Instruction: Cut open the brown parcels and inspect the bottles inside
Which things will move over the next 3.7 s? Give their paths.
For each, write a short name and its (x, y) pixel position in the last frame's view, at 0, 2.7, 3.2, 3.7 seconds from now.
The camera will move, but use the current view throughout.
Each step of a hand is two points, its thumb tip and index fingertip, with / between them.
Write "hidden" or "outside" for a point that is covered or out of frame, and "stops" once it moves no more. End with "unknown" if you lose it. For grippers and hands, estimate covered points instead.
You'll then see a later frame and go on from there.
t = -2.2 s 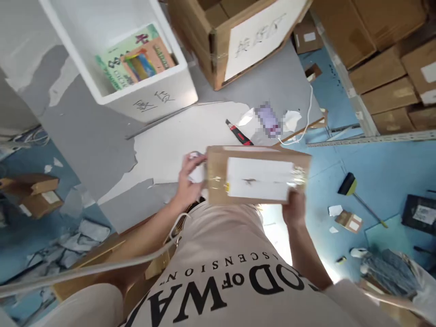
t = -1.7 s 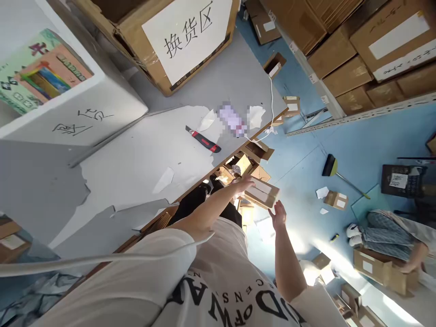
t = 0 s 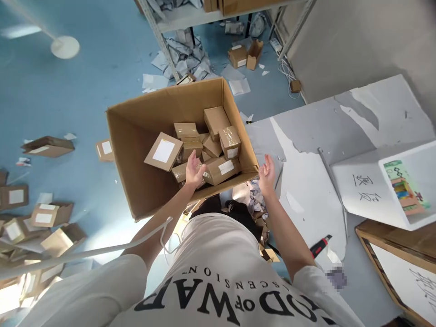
brown parcel with white labels: (163, 152) (196, 156) (196, 157) (205, 158)
left hand: (205, 166)/(195, 151) (175, 154)/(180, 154) (175, 153)/(186, 157) (170, 146)/(192, 154)
right hand: (260, 168)/(267, 156) (206, 147)/(203, 153) (208, 146)/(203, 151) (234, 147)/(223, 152)

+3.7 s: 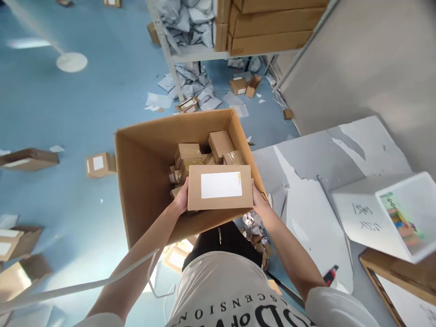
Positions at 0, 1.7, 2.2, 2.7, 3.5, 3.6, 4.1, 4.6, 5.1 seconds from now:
brown parcel with white labels: (220, 187) (350, 253) (351, 253) (359, 266) (347, 257) (349, 257) (349, 259) (328, 245) (351, 255)
left hand: (187, 176)/(206, 182) (321, 217)/(313, 215) (310, 232)/(307, 223) (327, 230)/(311, 227) (308, 233)/(307, 223) (310, 236)/(306, 228) (320, 223)/(307, 223) unknown
right hand: (250, 178)/(238, 181) (345, 265)/(333, 252) (320, 267)/(323, 261) (345, 274)/(333, 276) (316, 270)/(323, 266) (320, 267)/(323, 263) (333, 266)/(326, 269) (321, 271)/(317, 264) (331, 272)/(326, 267)

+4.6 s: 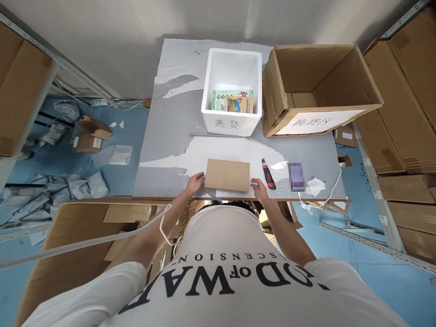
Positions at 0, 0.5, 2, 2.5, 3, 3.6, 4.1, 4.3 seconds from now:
red and black utility knife: (268, 175) (268, 175) (268, 175) (268, 175) (268, 175) (265, 169) (224, 168) (222, 170)
right hand: (251, 184)/(249, 181) (247, 184)/(247, 181) (247, 175)/(250, 179) (250, 184)/(249, 178) (251, 174)/(252, 176) (261, 177)/(267, 172) (236, 171)/(223, 166) (234, 172)/(218, 169)

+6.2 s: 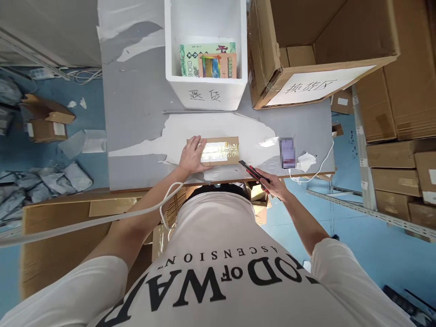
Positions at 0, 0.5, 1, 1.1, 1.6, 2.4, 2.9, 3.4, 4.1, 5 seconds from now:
brown parcel with white labels: (219, 151) (219, 152) (219, 152) (219, 152) (218, 154) (213, 147) (216, 148) (214, 149) (208, 144) (214, 145)
red and black utility knife: (253, 173) (254, 166) (249, 165) (250, 166) (259, 175) (223, 122) (231, 131) (232, 169) (230, 129) (238, 155)
left hand: (214, 168)/(207, 140) (214, 171)/(207, 141) (214, 169)/(207, 141) (214, 169)/(207, 141) (212, 169)/(206, 139) (202, 172)/(201, 170) (194, 166)/(195, 159) (204, 131)/(202, 125) (191, 159)/(181, 148) (207, 163)/(202, 134)
right hand: (259, 178)/(255, 169) (257, 173)/(260, 159) (253, 172)/(253, 158) (253, 175)/(251, 161) (261, 178)/(264, 165) (231, 121)/(233, 120) (239, 137)/(241, 132) (239, 170)/(237, 167) (242, 134)/(244, 133) (248, 165)/(246, 152)

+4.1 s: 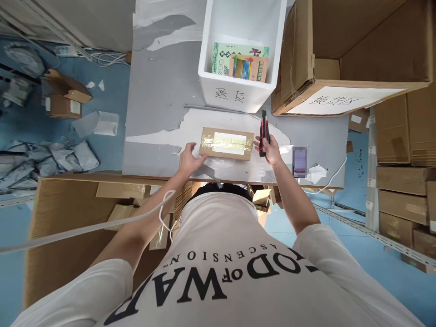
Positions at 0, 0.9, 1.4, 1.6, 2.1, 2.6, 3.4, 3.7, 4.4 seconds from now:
red and black utility knife: (264, 133) (266, 158) (267, 175) (276, 166) (266, 159) (264, 175) stops
left hand: (208, 155)/(199, 143) (223, 162)/(222, 133) (223, 162)/(221, 132) (224, 159)/(221, 133) (222, 158)/(223, 142) (222, 156)/(221, 144) (213, 175)/(223, 162) (218, 175)/(223, 162) (227, 154)/(224, 151)
right hand: (262, 138)/(262, 138) (263, 170)/(262, 156) (270, 184)/(270, 171) (275, 175)/(278, 167) (263, 159)/(270, 150) (237, 143)/(232, 135) (241, 121)/(246, 121) (242, 121)/(244, 115) (233, 151)/(232, 154)

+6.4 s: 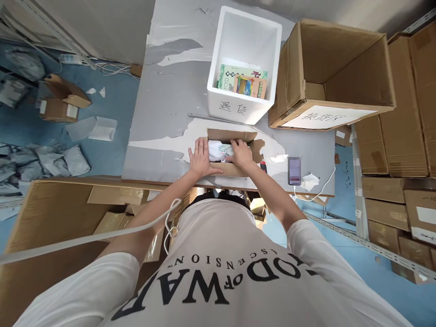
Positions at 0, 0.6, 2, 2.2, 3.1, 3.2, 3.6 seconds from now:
crumpled white packing paper: (219, 151) (217, 149) hidden (170, 149) (165, 150) (164, 150) (161, 150)
right hand: (226, 158)/(231, 142) (226, 158)/(224, 148) (235, 160)/(230, 155) (236, 159)/(233, 155) (231, 155)/(221, 148) (226, 157)/(214, 152) (219, 161)/(211, 152)

